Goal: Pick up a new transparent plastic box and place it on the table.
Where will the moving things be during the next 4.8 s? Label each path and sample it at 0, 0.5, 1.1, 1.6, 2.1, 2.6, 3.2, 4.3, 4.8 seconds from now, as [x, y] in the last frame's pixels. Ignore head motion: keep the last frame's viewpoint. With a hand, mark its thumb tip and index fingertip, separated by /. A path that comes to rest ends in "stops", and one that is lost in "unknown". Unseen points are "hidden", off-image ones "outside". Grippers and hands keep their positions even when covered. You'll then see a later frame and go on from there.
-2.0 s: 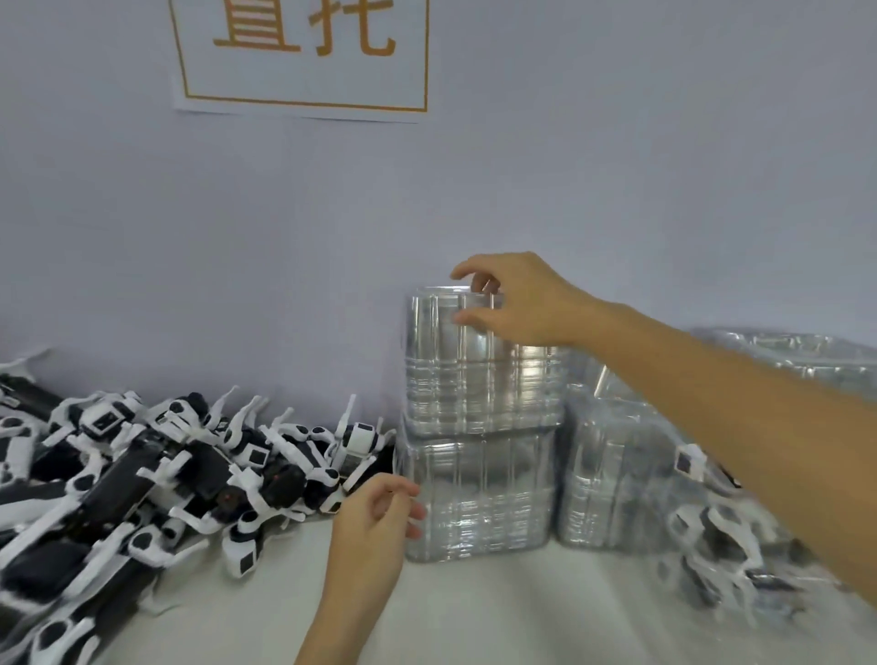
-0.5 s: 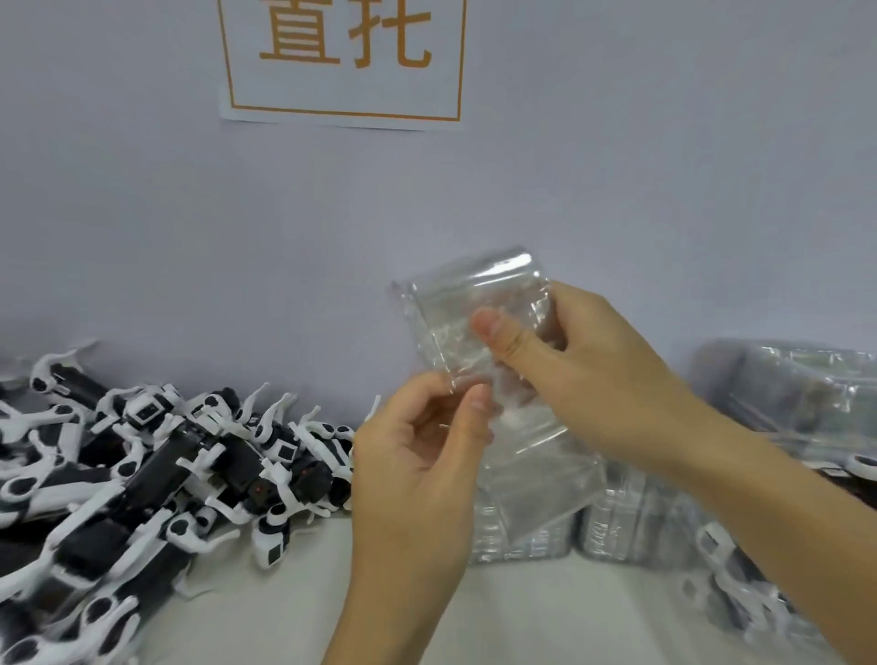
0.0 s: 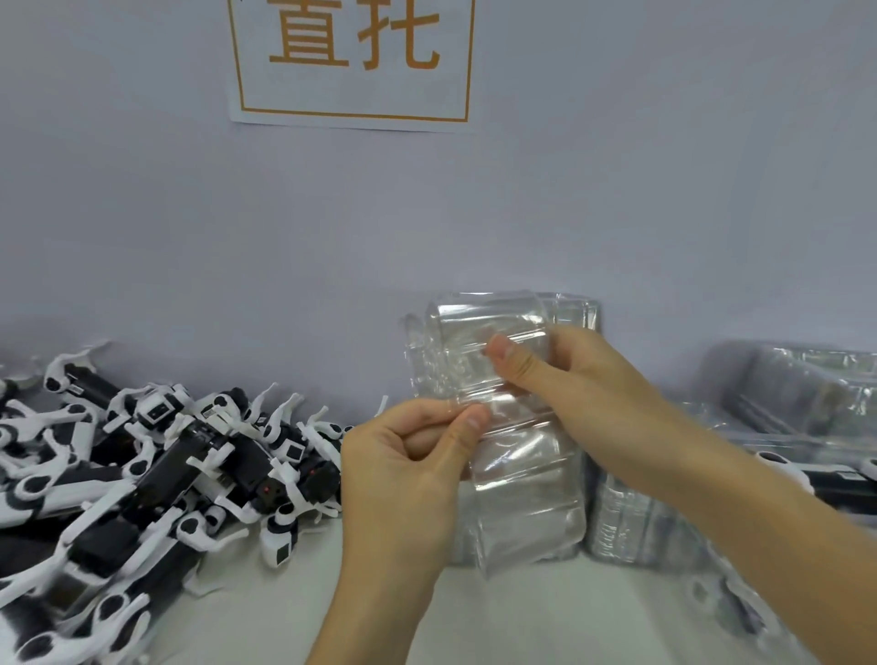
clear plastic box tray: [500, 425] [503, 431] [505, 440] [503, 439] [491, 444] [483, 441] [464, 429] [265, 404] [389, 467]
clear plastic box tray: [510, 422] [515, 429] [521, 438] [517, 437] [508, 441] [499, 438] [477, 426] [566, 409] [700, 342]
left hand: [497, 411]/[495, 402] [466, 407]/[501, 404] [475, 416]/[511, 409] [470, 418]/[500, 426] [464, 416]/[490, 404] [449, 411]/[479, 403] [435, 398]/[460, 393] [190, 423]/[216, 410] [316, 463]/[304, 480]
right hand: [488, 331]/[514, 375] [513, 320]/[486, 338] [518, 328]/[492, 361] [520, 324]/[488, 361] [509, 323]/[478, 358] [507, 327]/[476, 359] [501, 342]/[473, 389] [626, 319]/[589, 345] [701, 290]/[688, 304]

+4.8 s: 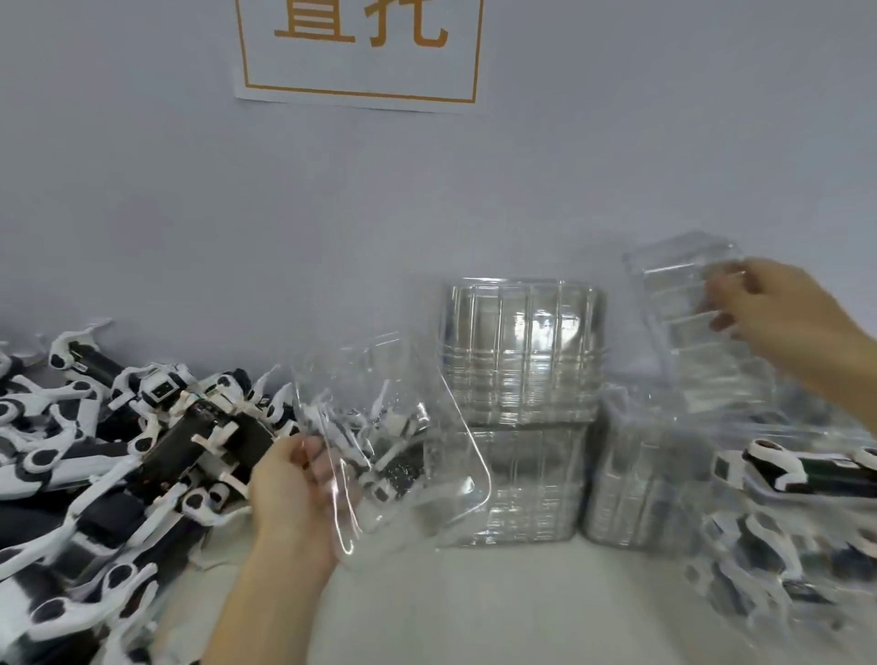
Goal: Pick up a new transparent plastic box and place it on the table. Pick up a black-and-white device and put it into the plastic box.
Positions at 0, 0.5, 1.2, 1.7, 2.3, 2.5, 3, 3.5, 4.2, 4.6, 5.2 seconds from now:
clear plastic box tray: [391, 446] [375, 433] [388, 437] [493, 461] [471, 535] [467, 590] [471, 607] [494, 619] stops
clear plastic box tray: [702, 329] [687, 367] [696, 379] stops
black-and-white robot dog toy: [322, 454] [322, 454] [322, 454] [322, 454] [322, 454] [322, 454] [322, 454] [328, 454] [340, 383] [453, 388] [600, 413]
left hand: [319, 441]/[308, 456] [325, 445]/[317, 455] [334, 469]/[327, 493] [368, 488]/[384, 494] [396, 452]/[396, 458] [394, 490]/[377, 520] [346, 464]/[348, 475] [355, 499]/[348, 449] [343, 393]/[308, 318] [421, 415]/[460, 396] [549, 518]/[595, 486]
right hand: [704, 277]/[691, 291] [663, 350]/[652, 334] [474, 436]/[500, 384] [524, 455]/[550, 410] [508, 508]/[511, 476] [509, 547]/[520, 513] [510, 546]/[524, 538] [516, 520]/[538, 504] [541, 462]/[550, 451] [531, 403]/[472, 420] [595, 398]/[564, 399]

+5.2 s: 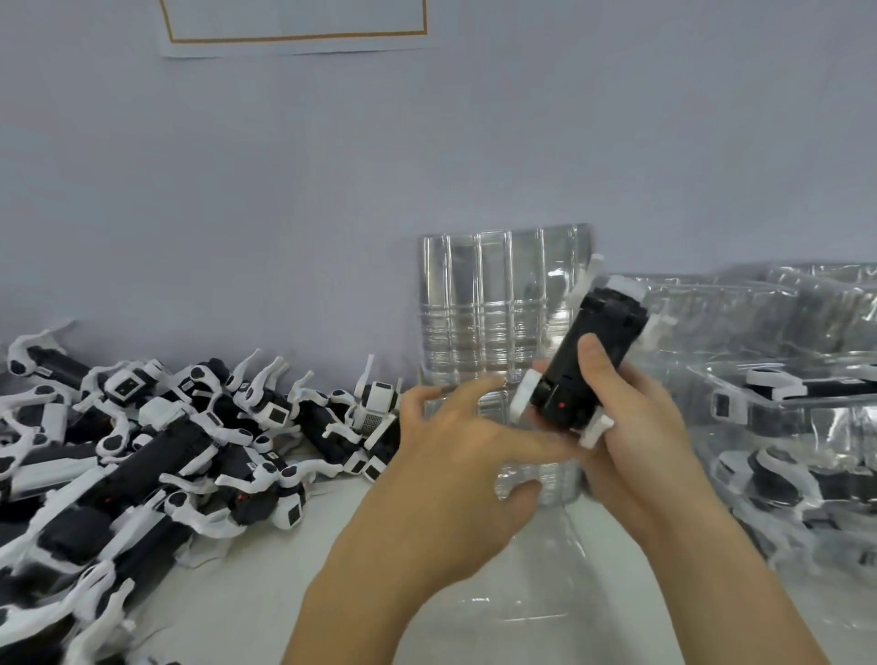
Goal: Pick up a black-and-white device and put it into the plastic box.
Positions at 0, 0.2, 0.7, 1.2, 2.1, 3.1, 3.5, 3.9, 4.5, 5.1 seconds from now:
clear plastic box tray: [500, 592] [500, 592] [500, 592] [500, 592] [466, 569] [355, 567] [290, 344] [345, 373] [428, 464] [465, 578]
black-and-white robot dog toy: [589, 357] [562, 369] [456, 426] [489, 448] [497, 423] [528, 405] [560, 392] [494, 426] [595, 455] [582, 444]
left hand: [541, 477]/[588, 437] [474, 396]/[488, 428] [419, 380]/[452, 391] [388, 422]/[404, 412] [383, 518]/[406, 474] [338, 483]/[319, 495] [256, 386]/[270, 395] [347, 407]/[353, 408] [350, 419]/[351, 399] [404, 492]/[374, 532]
right hand: [583, 341]/[550, 349] [541, 379]/[543, 376] [444, 447]/[445, 418] [490, 461]/[476, 432] [494, 423]/[487, 392] [523, 404]/[515, 383] [577, 362]/[531, 349] [520, 379]/[465, 364] [590, 393]/[535, 400] [554, 420]/[554, 409]

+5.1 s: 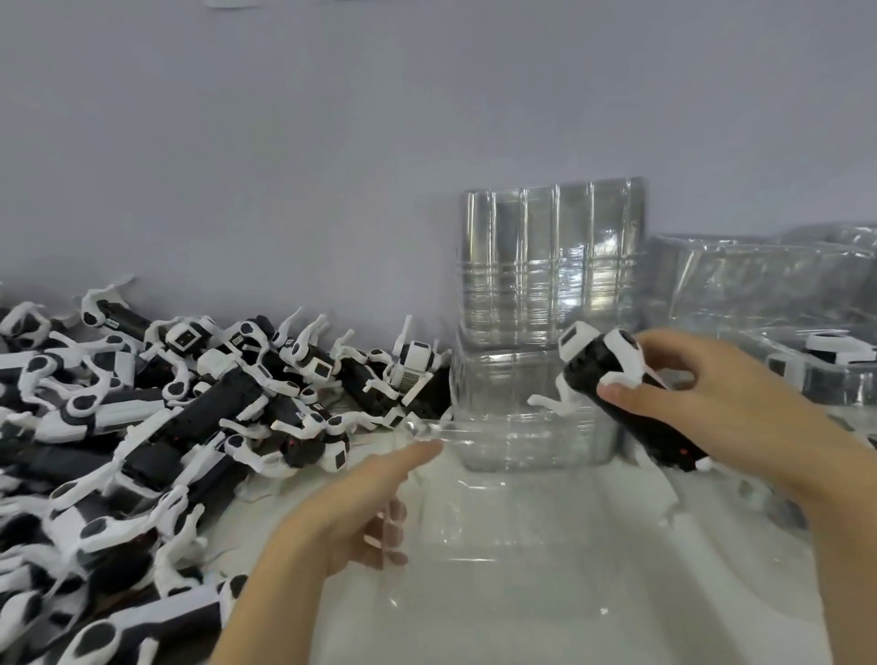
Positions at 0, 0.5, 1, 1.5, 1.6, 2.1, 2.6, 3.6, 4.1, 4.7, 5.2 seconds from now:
clear plastic box tray: [504, 521] [518, 539] [508, 525] stops
black-and-white robot dog toy: [630, 398] [484, 413] [486, 473] [481, 478] [480, 478] [480, 486] [481, 487] [496, 489] stops
left hand: [445, 442]/[414, 479] [422, 426]/[441, 468] [412, 434]/[429, 463] [435, 460]/[445, 446] [432, 464]/[441, 448] [438, 481]/[442, 451] [440, 485]/[442, 452] [450, 460]/[442, 449] [455, 457]/[443, 446] [455, 451]/[440, 442] [458, 457]/[447, 435]
right hand: [599, 376]/[599, 367] [467, 437]/[462, 416] [474, 493]/[483, 491] [478, 488]/[479, 494] [483, 487]/[475, 492] [469, 487]/[447, 461] [445, 493]/[443, 472] [528, 468]/[528, 450] [528, 474]/[529, 458] [538, 472]/[530, 463] [532, 482]/[530, 467]

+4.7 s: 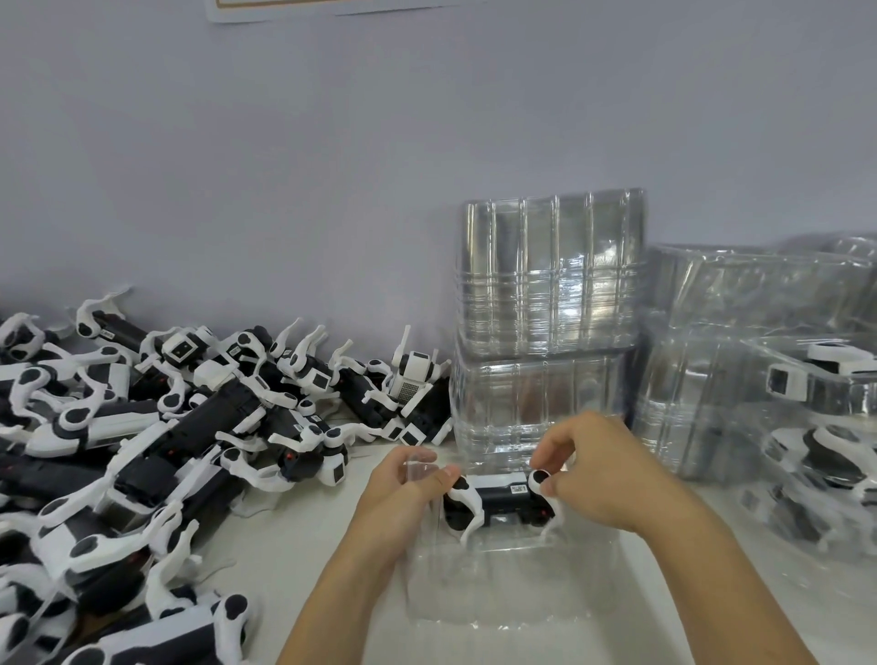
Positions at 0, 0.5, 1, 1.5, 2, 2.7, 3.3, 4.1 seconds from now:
black-and-white robot dog toy: [499, 502] [501, 504] [501, 503] [478, 504] [484, 506] [509, 506] [523, 508] [522, 503]
left hand: [456, 463]/[441, 454] [459, 469]/[447, 446] [442, 454]/[450, 452] [441, 463]/[453, 453] [441, 466]/[448, 456] [496, 475]/[478, 435] [523, 484]/[533, 473] [521, 487]/[514, 470]
right hand: [541, 484]/[532, 475] [534, 495]/[532, 480] [517, 490]/[512, 469] [458, 498]/[443, 489] [469, 472]/[448, 450] [519, 478]/[528, 464] [536, 453]/[529, 457] [540, 460]/[529, 456]

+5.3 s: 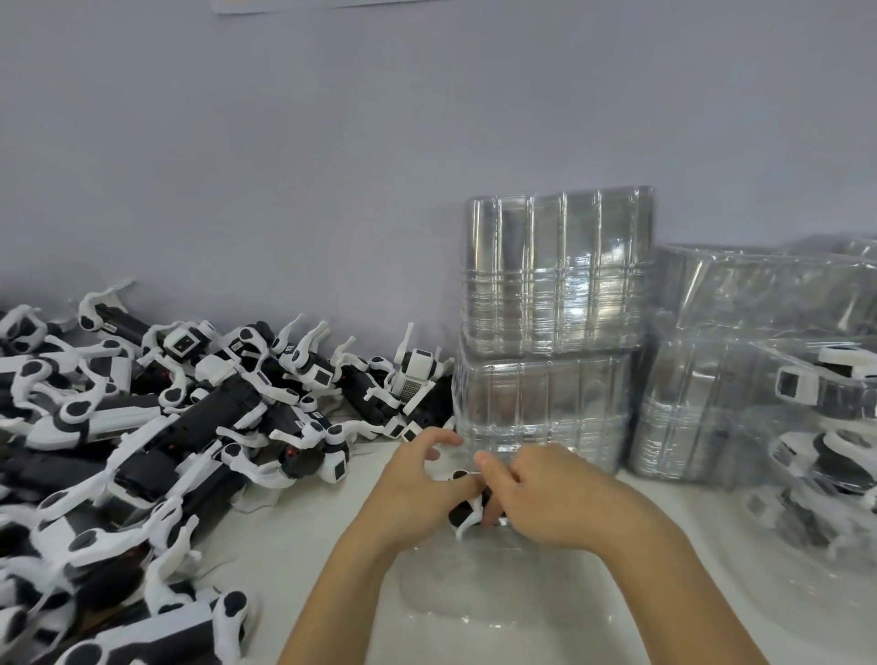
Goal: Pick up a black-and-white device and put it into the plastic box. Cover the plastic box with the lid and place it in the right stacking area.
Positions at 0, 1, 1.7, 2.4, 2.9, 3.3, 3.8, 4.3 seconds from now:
clear plastic box tray: [504, 542] [501, 544] [498, 541] [499, 532] [461, 435] [393, 379] [389, 391] [393, 393]
black-and-white robot dog toy: [480, 503] [515, 506] [513, 501] [516, 503] [478, 395] [412, 363] [410, 369] [415, 370]
left hand: [481, 471]/[468, 435] [536, 522]/[489, 419] [524, 496]/[487, 424] [547, 576]/[531, 458] [471, 415]/[462, 385] [336, 346]/[404, 354] [318, 346]/[391, 362] [326, 362]/[404, 365]
right hand: [477, 441]/[488, 513] [539, 475]/[543, 459] [536, 472]/[545, 463] [536, 460]/[539, 462] [581, 362]/[575, 364] [439, 406]/[430, 382] [433, 437]/[422, 401] [437, 441]/[426, 412]

